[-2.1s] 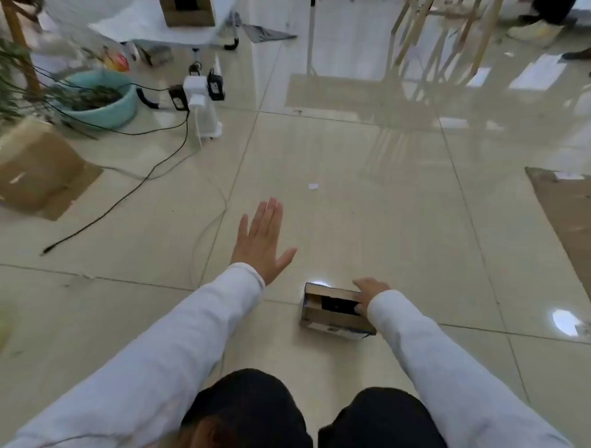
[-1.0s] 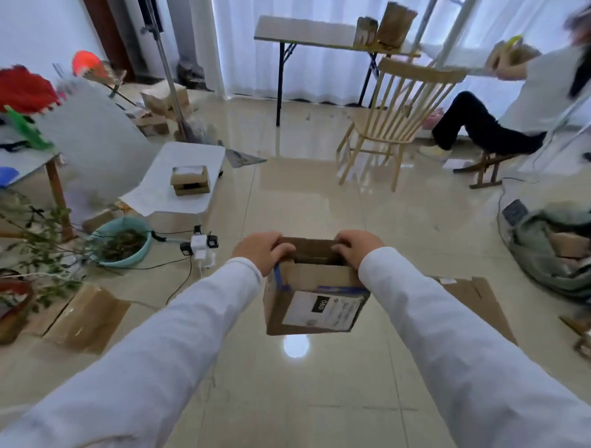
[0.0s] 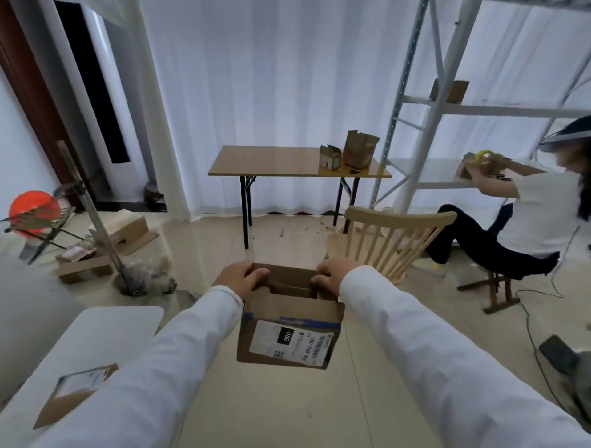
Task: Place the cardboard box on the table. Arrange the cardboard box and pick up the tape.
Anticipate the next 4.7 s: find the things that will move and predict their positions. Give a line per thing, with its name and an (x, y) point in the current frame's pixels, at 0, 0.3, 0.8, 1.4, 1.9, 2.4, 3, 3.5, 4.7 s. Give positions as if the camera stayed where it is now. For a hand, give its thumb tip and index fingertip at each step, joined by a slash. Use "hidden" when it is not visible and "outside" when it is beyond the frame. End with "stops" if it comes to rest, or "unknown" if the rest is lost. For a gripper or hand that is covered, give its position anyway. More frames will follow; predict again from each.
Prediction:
cardboard box with blue tape and white label: (291, 319) (307, 236) (317, 175) (308, 150) (310, 144) (309, 150) (313, 155) stops
left hand: (267, 267)/(263, 276) (291, 207)/(285, 214) (302, 163)/(300, 167) (300, 144)/(298, 146) (302, 140)/(299, 143) (304, 145)/(300, 147) (304, 147)/(301, 147) (310, 155)/(306, 150) (308, 154)/(305, 154)
right hand: (311, 279)/(316, 280) (321, 214)/(329, 219) (323, 165)/(326, 169) (317, 145)/(318, 149) (315, 140)/(317, 142) (311, 148)/(314, 147) (311, 143)/(313, 144) (319, 154)/(317, 149) (317, 152)/(315, 149)

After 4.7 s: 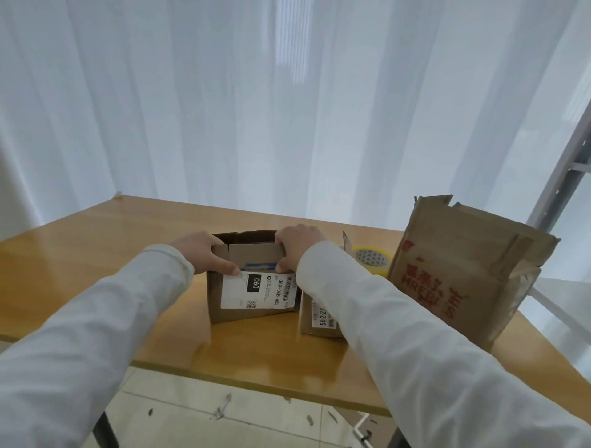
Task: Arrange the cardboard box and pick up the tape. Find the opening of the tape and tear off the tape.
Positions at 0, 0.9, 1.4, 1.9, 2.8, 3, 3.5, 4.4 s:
cardboard box with blue tape and white label: (253, 277) (246, 270) (245, 269) (242, 270) stops
small narrow open cardboard box: (320, 312) (315, 253) (309, 246) stops
yellow tape roll: (372, 261) (372, 261) (357, 269) (353, 282) (323, 304) (320, 298) (310, 298) (311, 293)
left hand: (241, 269)/(226, 268) (245, 262)/(222, 252) (243, 259)/(219, 253) (227, 267)/(219, 267) (326, 290)/(311, 263) (306, 282)/(303, 267) (304, 288)/(282, 273) (316, 299)/(296, 275)
right hand: (278, 265)/(277, 247) (340, 233)/(335, 237) (349, 238)/(352, 252) (340, 283)/(352, 280) (333, 278)/(323, 287) (337, 286)/(323, 282) (325, 289)/(323, 278) (321, 293)/(324, 277)

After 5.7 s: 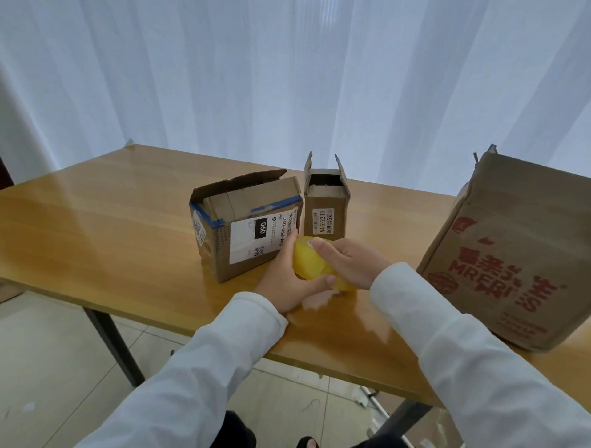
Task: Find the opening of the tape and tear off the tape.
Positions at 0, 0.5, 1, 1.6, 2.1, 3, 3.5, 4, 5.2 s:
yellow tape roll: (319, 263) (335, 264) (337, 269) (340, 278) (351, 271) (346, 273) (335, 278) (333, 266) (317, 260)
left hand: (338, 275)/(297, 224) (308, 253)/(308, 234) (337, 290)/(317, 237) (331, 278)/(321, 242) (324, 252)/(332, 264) (324, 285)/(313, 250) (336, 278)/(313, 237) (316, 272)/(305, 248) (320, 274)/(302, 238)
right hand: (310, 235)/(314, 263) (327, 242)/(349, 268) (326, 269)/(344, 280) (324, 262)/(337, 285) (357, 247)/(343, 255) (361, 264)/(352, 256) (329, 291)/(322, 279) (336, 251)/(341, 237) (327, 254)/(326, 238)

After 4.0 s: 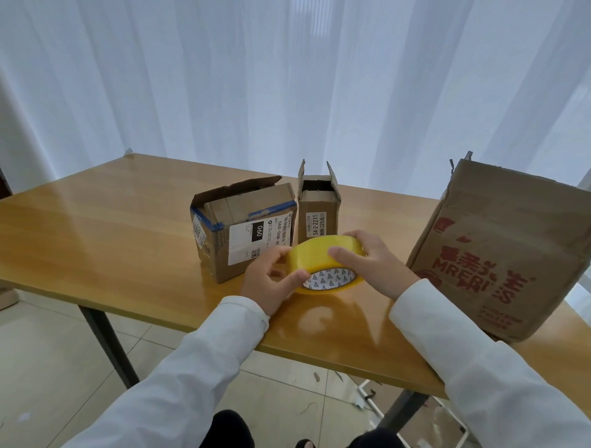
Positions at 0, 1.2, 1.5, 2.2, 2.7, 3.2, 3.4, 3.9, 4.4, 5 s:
yellow tape roll: (325, 264) (310, 260) (302, 256) (304, 258) (312, 250) (306, 249) (304, 249) (300, 248) (295, 261) (315, 261)
left hand: (309, 270)/(299, 249) (313, 273)/(296, 239) (306, 264)/(287, 239) (310, 267)/(293, 240) (297, 249)/(283, 227) (297, 253)/(280, 230) (292, 249)/(278, 226) (283, 244)/(281, 220) (315, 268)/(286, 225) (302, 251)/(309, 254)
right hand: (327, 249)/(332, 238) (320, 253)/(318, 239) (297, 249)/(312, 218) (290, 267)/(305, 237) (324, 246)/(323, 236) (311, 241)/(317, 233) (326, 241)/(317, 234) (304, 255)/(303, 260) (298, 249)/(308, 270) (324, 242)/(337, 264)

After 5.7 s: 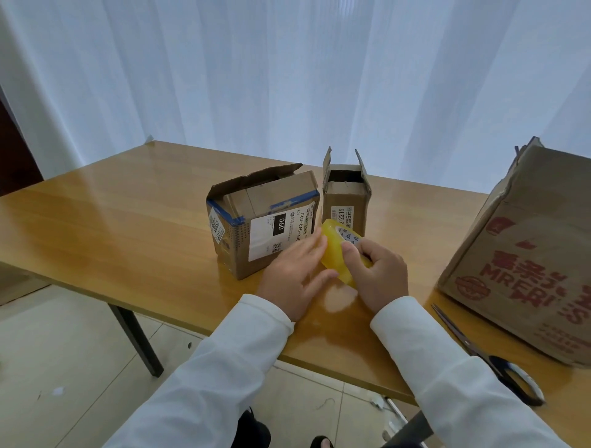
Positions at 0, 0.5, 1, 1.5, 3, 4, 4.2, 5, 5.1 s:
yellow tape roll: (343, 250) (330, 257) (334, 260) (330, 258) (316, 259) (309, 258) (310, 262) (313, 265) (314, 265)
left hand: (337, 262)/(324, 230) (344, 277)/(318, 230) (326, 262)/(317, 244) (318, 251)/(303, 224) (314, 260)/(295, 237) (299, 243)/(289, 230) (294, 242)/(280, 216) (295, 246)/(289, 220) (296, 245)/(289, 219)
right hand: (348, 246)/(353, 267) (324, 267)/(323, 251) (360, 264)/(348, 244) (343, 259)/(345, 248) (331, 250)/(324, 244) (333, 259)/(316, 248) (315, 249)/(315, 254) (325, 267)/(298, 252) (323, 266)/(300, 249)

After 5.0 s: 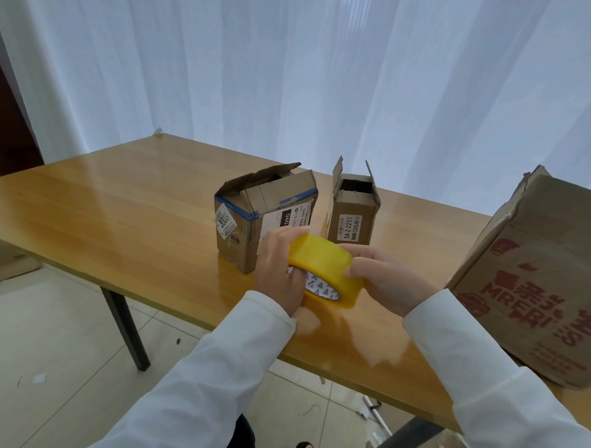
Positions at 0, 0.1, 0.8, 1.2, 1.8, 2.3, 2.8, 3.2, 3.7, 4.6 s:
yellow tape roll: (324, 270) (325, 270) (326, 265) (327, 265) (329, 270) (316, 264) (325, 265) (330, 267) (339, 266) (332, 278)
left hand: (307, 250)/(303, 224) (308, 249)/(303, 223) (313, 253)/(304, 226) (315, 255)/(307, 227) (323, 257)/(316, 232) (310, 249)/(294, 217) (323, 267)/(316, 236) (340, 286)/(321, 245) (346, 299)/(328, 251) (340, 289)/(320, 252)
right hand: (337, 272)/(309, 256) (336, 271)/(312, 253) (329, 263)/(326, 246) (328, 258)/(323, 253) (329, 249)/(323, 266) (322, 254)/(312, 256) (320, 238)/(325, 256) (326, 232)/(319, 256) (328, 233)/(321, 262) (330, 279)/(329, 262)

